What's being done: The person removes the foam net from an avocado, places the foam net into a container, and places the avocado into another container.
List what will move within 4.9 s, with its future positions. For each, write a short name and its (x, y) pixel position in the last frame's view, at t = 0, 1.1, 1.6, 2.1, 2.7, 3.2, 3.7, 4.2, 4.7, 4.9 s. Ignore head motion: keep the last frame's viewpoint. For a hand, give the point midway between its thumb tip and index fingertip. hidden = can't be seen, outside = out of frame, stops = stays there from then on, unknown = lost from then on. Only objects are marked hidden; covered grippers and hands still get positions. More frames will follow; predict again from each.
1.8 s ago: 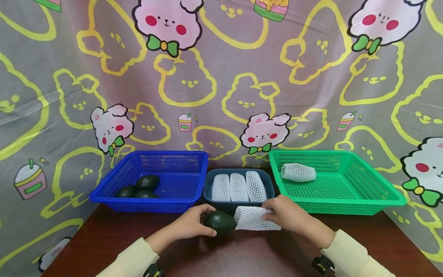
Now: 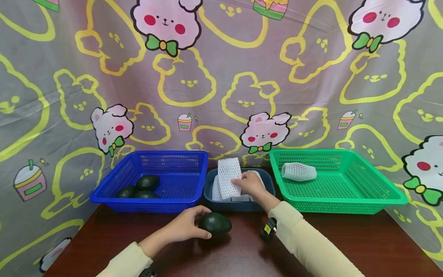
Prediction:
dark green avocado: (215, 224) (214, 224) (212, 224) (209, 219) (195, 196) (180, 178) (173, 173) (169, 176) (168, 183) (167, 184)
left hand: (212, 226) (211, 224) (209, 224) (205, 220) (190, 198) (176, 180) (170, 175) (166, 178) (166, 184) (165, 187)
right hand: (233, 182) (230, 185) (234, 179) (234, 176) (219, 184) (203, 191) (199, 195) stops

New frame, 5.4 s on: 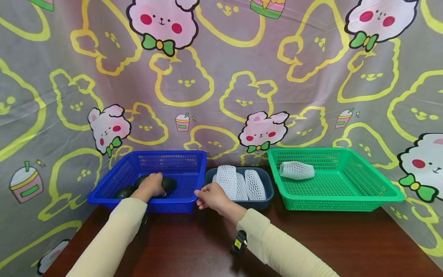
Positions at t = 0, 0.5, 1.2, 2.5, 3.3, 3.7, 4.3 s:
left hand: (162, 189) (161, 188) (161, 183) (190, 173) (240, 191) (264, 197) (280, 197)
right hand: (195, 195) (195, 195) (196, 195) (232, 183) (267, 177) (278, 177) (292, 165)

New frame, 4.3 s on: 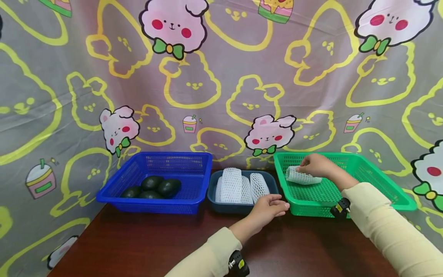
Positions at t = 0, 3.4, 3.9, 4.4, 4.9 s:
white foam net: (303, 175) (296, 171) (298, 164) (297, 162) (298, 168)

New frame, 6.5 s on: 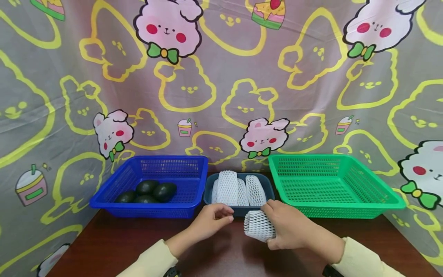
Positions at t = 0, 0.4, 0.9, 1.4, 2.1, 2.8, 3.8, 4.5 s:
white foam net: (260, 225) (251, 233) (246, 233) (246, 232) (247, 232) (251, 232) stops
left hand: (233, 217) (227, 223) (224, 227) (226, 228) (234, 228) (235, 232) (240, 232) (236, 234)
right hand: (264, 228) (254, 235) (248, 234) (247, 232) (247, 232) (259, 231) (259, 234) (259, 237)

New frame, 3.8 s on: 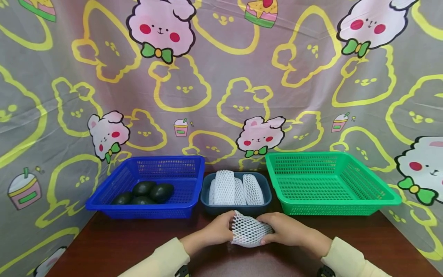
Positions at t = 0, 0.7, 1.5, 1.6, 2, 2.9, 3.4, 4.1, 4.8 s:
white foam net: (250, 231) (248, 232) (247, 233) (247, 232) (247, 232) (248, 192) (245, 178) (243, 186) (243, 186)
dark green avocado: (246, 230) (241, 230) (226, 228) (225, 228) (224, 228) (220, 228) stops
left hand: (237, 231) (233, 234) (226, 230) (226, 230) (225, 231) (216, 229) stops
right hand: (257, 233) (257, 236) (256, 234) (253, 234) (249, 234) (254, 193) (250, 179) (249, 187) (250, 184)

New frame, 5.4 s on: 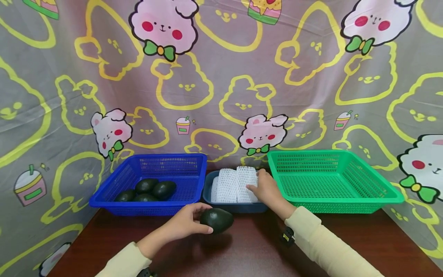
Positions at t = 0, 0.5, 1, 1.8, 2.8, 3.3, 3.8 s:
dark green avocado: (217, 220) (207, 200) (190, 182) (175, 184) (177, 196) hidden hidden
left hand: (212, 220) (202, 201) (187, 184) (173, 184) (172, 197) unknown
right hand: (252, 182) (236, 185) (209, 196) (195, 201) stops

